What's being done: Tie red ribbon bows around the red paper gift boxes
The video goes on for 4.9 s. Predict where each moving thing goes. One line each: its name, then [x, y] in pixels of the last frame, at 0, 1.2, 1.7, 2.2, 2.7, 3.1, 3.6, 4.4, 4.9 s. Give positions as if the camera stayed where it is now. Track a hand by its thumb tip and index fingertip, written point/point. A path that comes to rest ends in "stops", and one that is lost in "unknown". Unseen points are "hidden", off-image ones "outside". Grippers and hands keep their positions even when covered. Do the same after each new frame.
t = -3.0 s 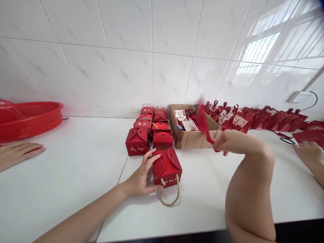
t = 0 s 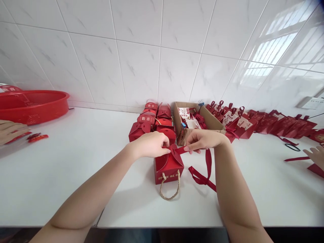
red satin ribbon: [208, 165] [200, 164] [197, 164] [195, 163] [192, 166] [189, 169] [182, 153] [186, 163] [185, 164]
left hand: [170, 152]/[165, 153] [172, 152]/[169, 153] [172, 152]/[169, 154] [171, 151]/[170, 154] [169, 150]/[166, 153] [172, 137]/[168, 142] [171, 147]/[159, 150] [159, 150]/[164, 136] [159, 150]/[166, 136]
right hand: [185, 151]/[193, 155] [183, 148]/[192, 153] [180, 146]/[189, 151] [178, 146]/[186, 152] [176, 154]/[187, 154] [176, 130]/[172, 139] [197, 119]/[198, 124] [179, 138]/[179, 131] [167, 144]/[170, 140]

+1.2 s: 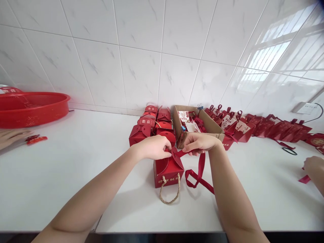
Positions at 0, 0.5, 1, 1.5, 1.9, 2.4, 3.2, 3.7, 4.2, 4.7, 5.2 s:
red satin ribbon: [200, 167] [197, 167] [195, 166] [192, 169] [189, 172] [183, 156] [187, 166] [186, 167] [186, 167] [186, 167] [172, 153]
left hand: [172, 155]/[169, 156] [172, 154]/[170, 157] [172, 154]/[171, 157] [170, 153]/[167, 156] [173, 140]/[169, 145] [172, 150]/[160, 153] [160, 153]/[165, 139] [159, 153]/[166, 138] [167, 149]/[159, 152] [167, 153]/[161, 155] [135, 103]/[133, 111]
right hand: [184, 151]/[192, 156] [181, 149]/[189, 154] [178, 148]/[187, 155] [177, 157]/[187, 157] [177, 133]/[172, 142] [198, 123]/[198, 127] [180, 141]/[180, 134] [167, 147]/[171, 143] [169, 150]/[171, 146] [169, 150]/[170, 147] [193, 164]/[189, 154]

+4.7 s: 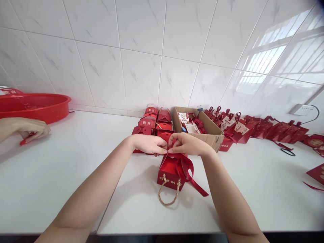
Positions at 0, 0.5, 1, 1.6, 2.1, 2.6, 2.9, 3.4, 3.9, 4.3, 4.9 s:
red satin ribbon: [187, 167] [173, 154] [173, 153] [174, 153] [174, 153] [177, 155] [178, 159] [179, 162] [180, 164] [177, 162] [178, 164]
left hand: [168, 154]/[163, 156] [138, 105]/[136, 113] [126, 99]/[128, 104] [136, 94]/[141, 101] [142, 109]/[150, 97] [171, 103]/[169, 96] [181, 97]/[174, 94] [187, 97]/[181, 103] [197, 98]/[184, 103] [190, 98]/[183, 87] [189, 94]/[183, 95]
right hand: [170, 151]/[171, 148] [194, 165]/[190, 155] [193, 159]/[193, 158] [207, 155]/[201, 147] [213, 149]/[209, 148] [209, 108]/[206, 114] [207, 101]/[204, 107] [210, 100]/[209, 106] [215, 100]/[215, 106] [212, 98]/[211, 104] [210, 96]/[207, 103]

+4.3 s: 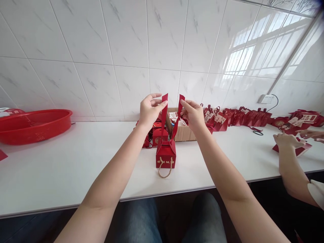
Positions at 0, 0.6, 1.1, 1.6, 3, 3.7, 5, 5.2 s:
red satin ribbon: [166, 142] [166, 142] [166, 133] [167, 130] [167, 133] [166, 144] [171, 145] [167, 145]
left hand: [168, 102]/[164, 96] [167, 100]/[164, 101] [174, 106]/[172, 106] [173, 113]/[174, 115] [167, 122]/[168, 122] [130, 138]/[127, 139] [141, 117]/[144, 115] [149, 136]/[151, 136]
right hand: [180, 101]/[182, 104] [179, 100]/[179, 104] [173, 104]/[173, 111] [170, 110]/[171, 115] [170, 123]/[170, 128] [208, 146]/[208, 149] [194, 114]/[193, 116] [192, 131]/[193, 126]

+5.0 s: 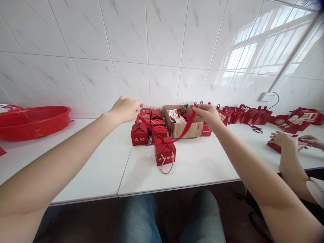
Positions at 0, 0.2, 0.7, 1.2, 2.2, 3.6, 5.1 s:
red satin ribbon: [169, 141] [165, 142] [166, 142] [164, 144] [164, 145] [162, 145] [162, 143]
left hand: [139, 113]/[143, 111] [147, 133]/[149, 133] [162, 140]/[162, 143] [159, 141]/[160, 144] [157, 143]/[157, 145] [143, 157]/[146, 153] [159, 104]/[156, 108]
right hand: [192, 110]/[192, 113] [191, 128]/[192, 123] [165, 154]/[162, 142] [163, 156]/[162, 142] [171, 146]/[179, 155] [181, 156]/[179, 158] [170, 107]/[176, 110]

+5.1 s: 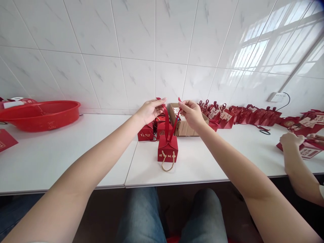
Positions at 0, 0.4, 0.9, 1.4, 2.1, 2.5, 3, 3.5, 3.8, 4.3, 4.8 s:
left hand: [167, 100]/[164, 104] [167, 104]/[165, 100] [169, 100]/[166, 101] [157, 107]/[153, 110] [167, 136]/[162, 141] [163, 137]/[161, 141] [164, 137]/[159, 141] [164, 142]/[157, 143] [155, 137]/[148, 140] [139, 123]/[137, 124] [167, 95]/[165, 104]
right hand: [178, 103]/[183, 106] [182, 101]/[186, 104] [180, 98]/[182, 101] [196, 103]/[199, 107] [167, 150]/[166, 139] [167, 149]/[168, 142] [181, 119]/[183, 126] [189, 129]/[194, 134] [203, 125]/[199, 124] [197, 116]/[199, 114] [182, 104]/[183, 107]

